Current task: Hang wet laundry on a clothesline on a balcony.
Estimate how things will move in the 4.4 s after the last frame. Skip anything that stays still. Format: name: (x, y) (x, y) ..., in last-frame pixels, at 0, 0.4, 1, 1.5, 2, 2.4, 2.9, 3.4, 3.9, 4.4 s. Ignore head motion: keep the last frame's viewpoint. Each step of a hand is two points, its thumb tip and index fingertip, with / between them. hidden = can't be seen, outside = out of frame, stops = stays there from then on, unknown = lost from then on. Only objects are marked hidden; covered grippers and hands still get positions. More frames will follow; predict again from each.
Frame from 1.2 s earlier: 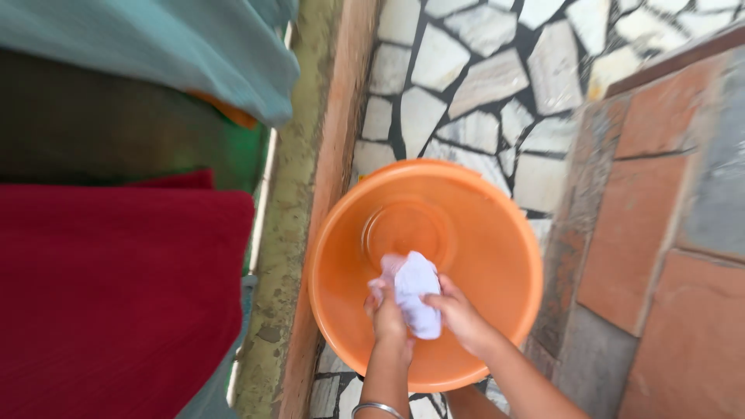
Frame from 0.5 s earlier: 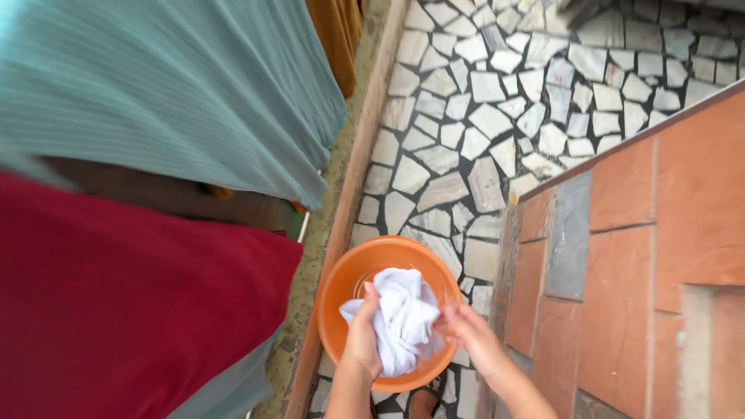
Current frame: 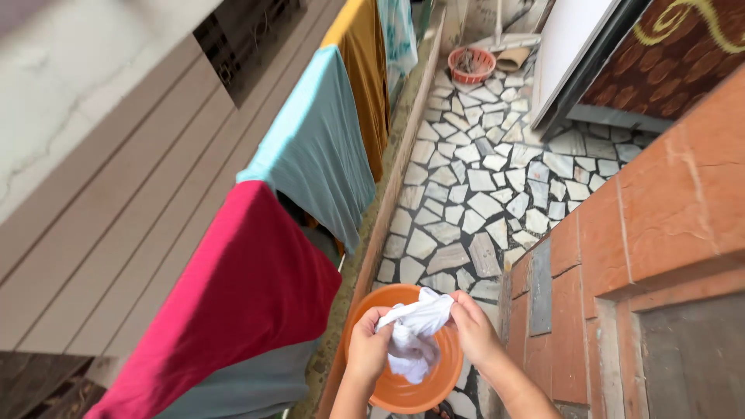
white garment: (413, 332) (393, 376) (439, 395) (444, 328) (491, 396) (432, 352) (444, 317) (436, 317) (458, 300) (443, 353)
left hand: (397, 319)/(402, 313) (350, 313)/(365, 312) (385, 350)/(367, 328) (396, 230)/(391, 224) (514, 316)/(496, 269) (316, 215)/(364, 233) (276, 283)/(272, 264) (324, 172)/(361, 167) (258, 266)/(282, 258) (260, 289)/(250, 274)
right hand: (453, 301)/(442, 304) (463, 306)/(472, 286) (476, 288)/(456, 288) (544, 247)/(514, 259) (504, 299)/(484, 289) (526, 335)/(506, 312) (647, 237)/(603, 240) (536, 347)/(539, 335) (681, 242)/(682, 230) (599, 307)/(601, 310)

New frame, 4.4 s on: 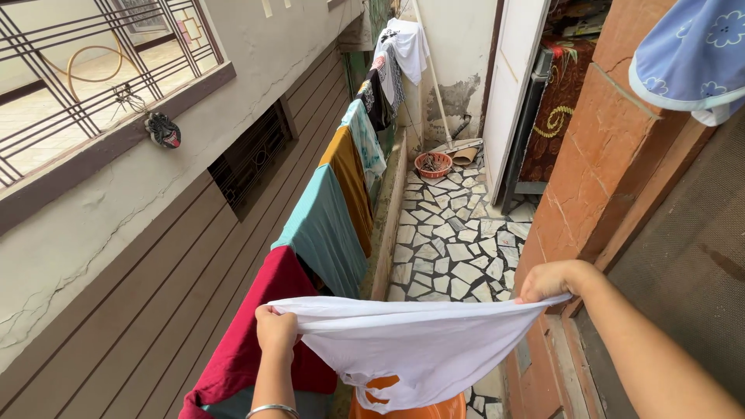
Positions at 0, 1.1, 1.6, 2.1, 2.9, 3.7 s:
white garment: (419, 347) outside outside hidden hidden hidden
left hand: (288, 318)/(280, 310) outside unknown
right hand: (515, 297)/(521, 303) (337, 273)/(331, 273) outside unknown

